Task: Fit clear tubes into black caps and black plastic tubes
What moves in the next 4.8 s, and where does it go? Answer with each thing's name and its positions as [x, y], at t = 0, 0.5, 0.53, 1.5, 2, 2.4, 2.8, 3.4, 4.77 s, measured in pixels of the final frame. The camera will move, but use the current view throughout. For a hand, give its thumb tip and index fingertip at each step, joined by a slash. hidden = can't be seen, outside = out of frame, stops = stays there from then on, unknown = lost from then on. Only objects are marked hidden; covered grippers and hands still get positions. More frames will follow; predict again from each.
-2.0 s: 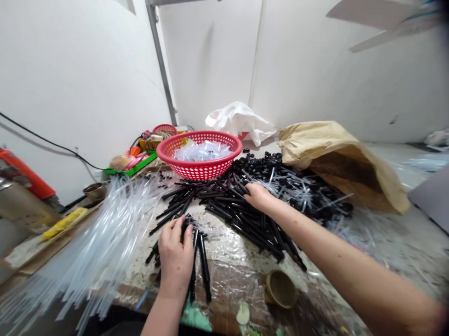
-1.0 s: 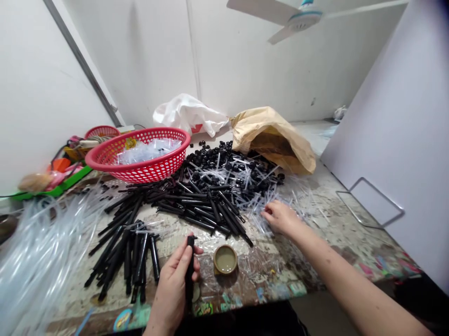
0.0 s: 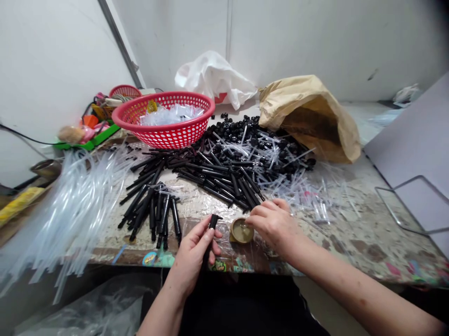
black plastic tube: [210, 238] [205, 240] [205, 240] [199, 240] [137, 218] [152, 210] hidden hidden hidden
short clear tube: [246, 226] [228, 216] [228, 216] [212, 220] [153, 197] hidden hidden hidden hidden
black plastic tube: hidden hidden hidden hidden hidden hidden [108, 192] [108, 192] [132, 192]
left hand: [215, 229]/[213, 215] [209, 229]/[216, 220] [209, 229]/[216, 221] [205, 234]/[213, 228] [134, 212]/[138, 202] [148, 202]/[152, 191] [153, 208]/[154, 194] [168, 217]/[165, 200] [130, 182]/[131, 182]
right hand: [249, 222]/[250, 227] [236, 217]/[232, 219] [236, 217]/[232, 219] [213, 222]/[216, 234] [173, 268]/[152, 240] [156, 221]/[154, 216] [158, 172]/[147, 169] [144, 179]/[140, 181] [215, 170]/[206, 169]

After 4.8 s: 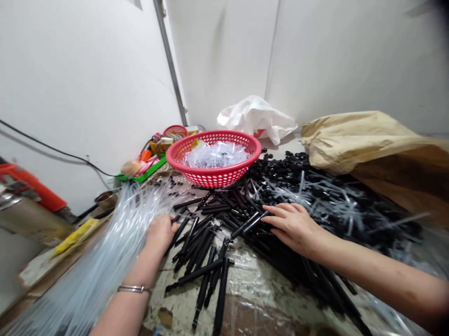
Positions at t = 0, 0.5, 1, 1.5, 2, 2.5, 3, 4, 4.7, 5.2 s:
black plastic tube: [176, 236] [177, 217] outside outside outside outside outside [195, 324] hidden hidden
short clear tube: hidden hidden [393, 320] outside outside outside outside [221, 279] hidden hidden
black plastic tube: hidden hidden hidden hidden hidden hidden hidden hidden [273, 266] outside
left hand: [175, 222]/[175, 222] [189, 216]/[178, 196] outside/[281, 290] outside outside/[298, 329] outside outside [208, 309]/[201, 275] [233, 254]/[236, 241] [310, 326]/[288, 283]
right hand: [275, 226]/[262, 222] [437, 302]/[407, 292] [400, 327]/[396, 328] outside outside outside outside [257, 264]/[248, 260] [285, 269]/[262, 252] [399, 283]/[380, 271]

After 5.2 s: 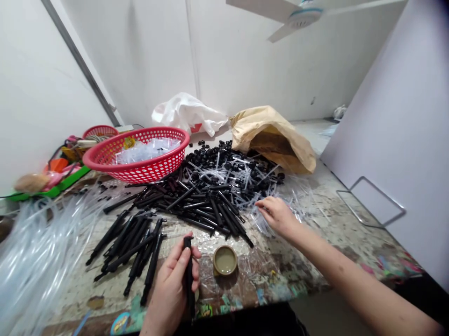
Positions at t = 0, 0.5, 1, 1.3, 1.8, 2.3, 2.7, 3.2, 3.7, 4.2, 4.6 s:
black plastic tube: [189, 274] [189, 288] [190, 283] [193, 286] [193, 281] [185, 285] [185, 289] [186, 289] [128, 279] hidden hidden
short clear tube: hidden [249, 202] [227, 232] [229, 257] [212, 256] [203, 258] [200, 261] [199, 267] [146, 252] hidden hidden
black plastic tube: hidden hidden hidden hidden hidden hidden hidden hidden hidden [171, 201] [177, 221]
left hand: [193, 249]/[192, 234] [194, 259]/[200, 251] [193, 265]/[198, 251] [197, 268]/[199, 259] [195, 270]/[199, 254] [188, 275]/[193, 256] [189, 279]/[195, 258] [191, 284]/[200, 270] [133, 269]/[138, 254] [119, 229]/[111, 222] [156, 234]/[147, 208]
right hand: [258, 211]/[253, 208] [252, 199]/[251, 203] [236, 229]/[228, 233] [232, 254]/[236, 258] [221, 254]/[220, 258] [209, 257]/[209, 262] [207, 267]/[204, 274] [201, 270]/[205, 284] [186, 244]/[181, 238] [171, 202]/[168, 200] [175, 201]/[174, 206]

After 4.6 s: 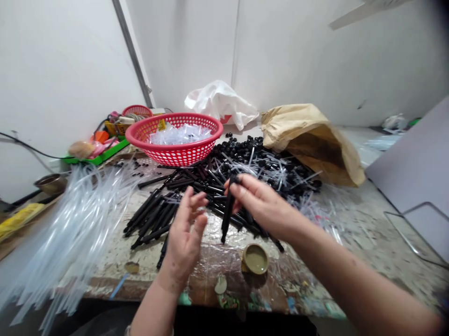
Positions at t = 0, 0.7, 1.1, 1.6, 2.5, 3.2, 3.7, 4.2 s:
black plastic tube: [229, 207] [217, 261] [217, 261] [219, 261] [214, 256] [217, 253] [169, 221] hidden
short clear tube: hidden [275, 207] [268, 214] [264, 253] [227, 231] [227, 233] [185, 205] hidden
left hand: [203, 216]/[193, 189] [225, 242]/[221, 232] [220, 243]/[223, 236] [224, 246]/[224, 236] [217, 246]/[219, 232] [223, 246]/[226, 234] [172, 217]/[167, 206] [173, 208]/[164, 198]
right hand: [230, 187]/[225, 192] [276, 205]/[272, 205] [276, 214]/[265, 215] [266, 252]/[272, 259] [232, 233]/[230, 236] [229, 236]/[234, 248] [224, 199]/[219, 200] [223, 198]/[221, 196]

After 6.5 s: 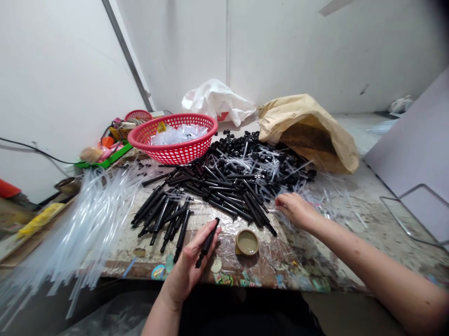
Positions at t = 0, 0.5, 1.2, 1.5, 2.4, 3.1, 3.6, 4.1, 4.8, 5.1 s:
black plastic tube: [207, 243] [209, 243] [221, 257] [221, 256] [225, 259] [163, 216] [155, 194] hidden hidden hidden
short clear tube: [275, 207] [254, 225] [251, 240] [243, 232] [237, 236] [177, 203] hidden hidden hidden hidden
black plastic tube: hidden hidden hidden hidden hidden hidden [230, 181] [221, 227] [211, 243] [209, 242]
short clear tube: hidden hidden hidden hidden hidden hidden hidden hidden [279, 204] [259, 219]
left hand: [189, 245]/[216, 225] [214, 238]/[215, 226] [225, 245]/[228, 234] [222, 244]/[224, 229] [229, 250]/[234, 237] [167, 214]/[169, 210] [159, 197]/[149, 191] [221, 212]/[226, 206] [214, 225]/[218, 226] [213, 225]/[217, 225]
right hand: [279, 207]/[277, 208] [261, 226]/[253, 226] [254, 235]/[256, 240] [249, 233]/[246, 236] [242, 238]/[243, 249] [233, 196]/[230, 199] [226, 179]/[227, 180] [218, 223]/[215, 242] [278, 201]/[276, 203] [262, 217]/[260, 219]

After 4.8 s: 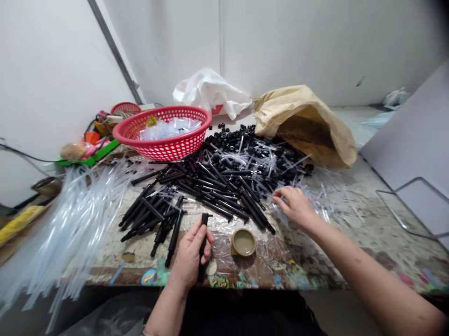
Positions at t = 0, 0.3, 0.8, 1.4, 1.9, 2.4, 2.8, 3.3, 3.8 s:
black plastic tube: [203, 245] [201, 245] [200, 243] [201, 241] [198, 241] [197, 240] [198, 238] [195, 241] [146, 201]
short clear tube: [274, 201] [254, 218] [247, 237] [246, 239] [212, 219] [209, 217] [208, 221] [204, 218] [163, 194]
left hand: [206, 227]/[211, 226] [205, 227]/[209, 226] [205, 229]/[209, 227] [204, 229]/[204, 214] [198, 228]/[204, 218] [198, 229]/[205, 219] [200, 230]/[207, 219] [197, 229]/[203, 226] [151, 202]/[151, 198]
right hand: [273, 198]/[271, 200] [257, 216]/[255, 218] [250, 230]/[250, 235] [250, 233]/[254, 239] [219, 219]/[218, 221] [214, 219]/[212, 221] [211, 220]/[213, 229] [205, 212]/[206, 221] [223, 201]/[223, 201]

